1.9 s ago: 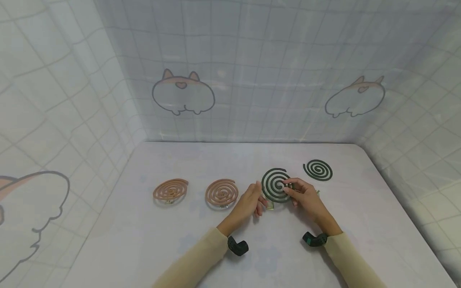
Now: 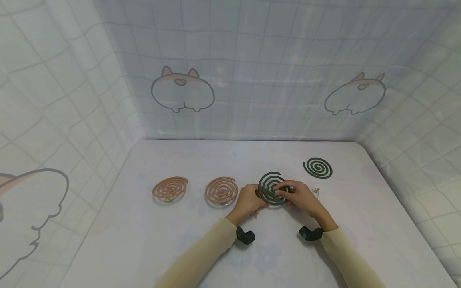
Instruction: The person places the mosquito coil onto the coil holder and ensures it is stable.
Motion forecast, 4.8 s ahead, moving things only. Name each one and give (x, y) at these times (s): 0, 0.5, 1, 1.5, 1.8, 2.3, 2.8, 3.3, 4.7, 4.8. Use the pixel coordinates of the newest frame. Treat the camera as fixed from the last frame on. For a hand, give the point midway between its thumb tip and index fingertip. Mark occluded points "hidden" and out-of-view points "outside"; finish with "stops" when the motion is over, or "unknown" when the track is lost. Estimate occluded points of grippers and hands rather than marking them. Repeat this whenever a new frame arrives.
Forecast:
left hand: (262, 202) (261, 203) (261, 202) (261, 201) (261, 201) (261, 202) (262, 201) (262, 200) (258, 195) (257, 193)

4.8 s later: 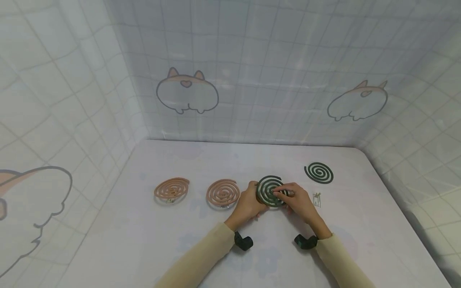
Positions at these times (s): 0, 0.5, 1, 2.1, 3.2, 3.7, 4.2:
left hand: (258, 196) (258, 195) (267, 190) (309, 209) (310, 203) (309, 201) (309, 199)
right hand: (269, 194) (269, 193) (279, 188) (311, 182) (323, 175) (324, 169) (321, 170)

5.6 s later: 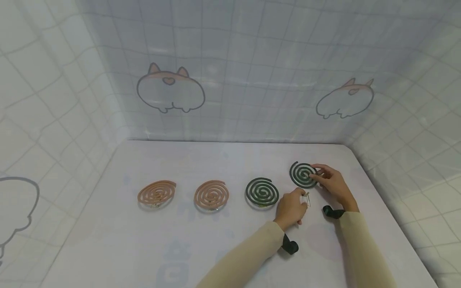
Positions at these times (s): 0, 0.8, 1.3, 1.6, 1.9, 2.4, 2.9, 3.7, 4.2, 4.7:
green spiral mosquito coil: (304, 174) (303, 176) (304, 173) (307, 174) (308, 180) (309, 188) (309, 190) stops
right hand: (307, 171) (304, 173) (304, 173) (307, 175) (309, 182) (309, 189) (306, 191) stops

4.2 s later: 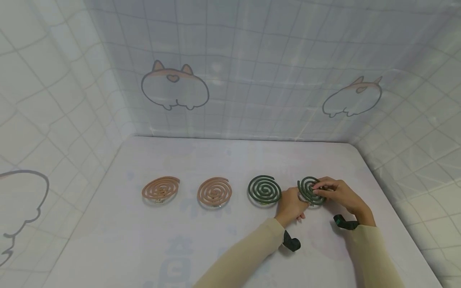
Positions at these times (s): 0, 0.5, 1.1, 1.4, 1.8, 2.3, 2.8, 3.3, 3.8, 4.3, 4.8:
left hand: (303, 203) (302, 201) (302, 201) (302, 201) (303, 201) (302, 201) (301, 202) (300, 197) (306, 191) stops

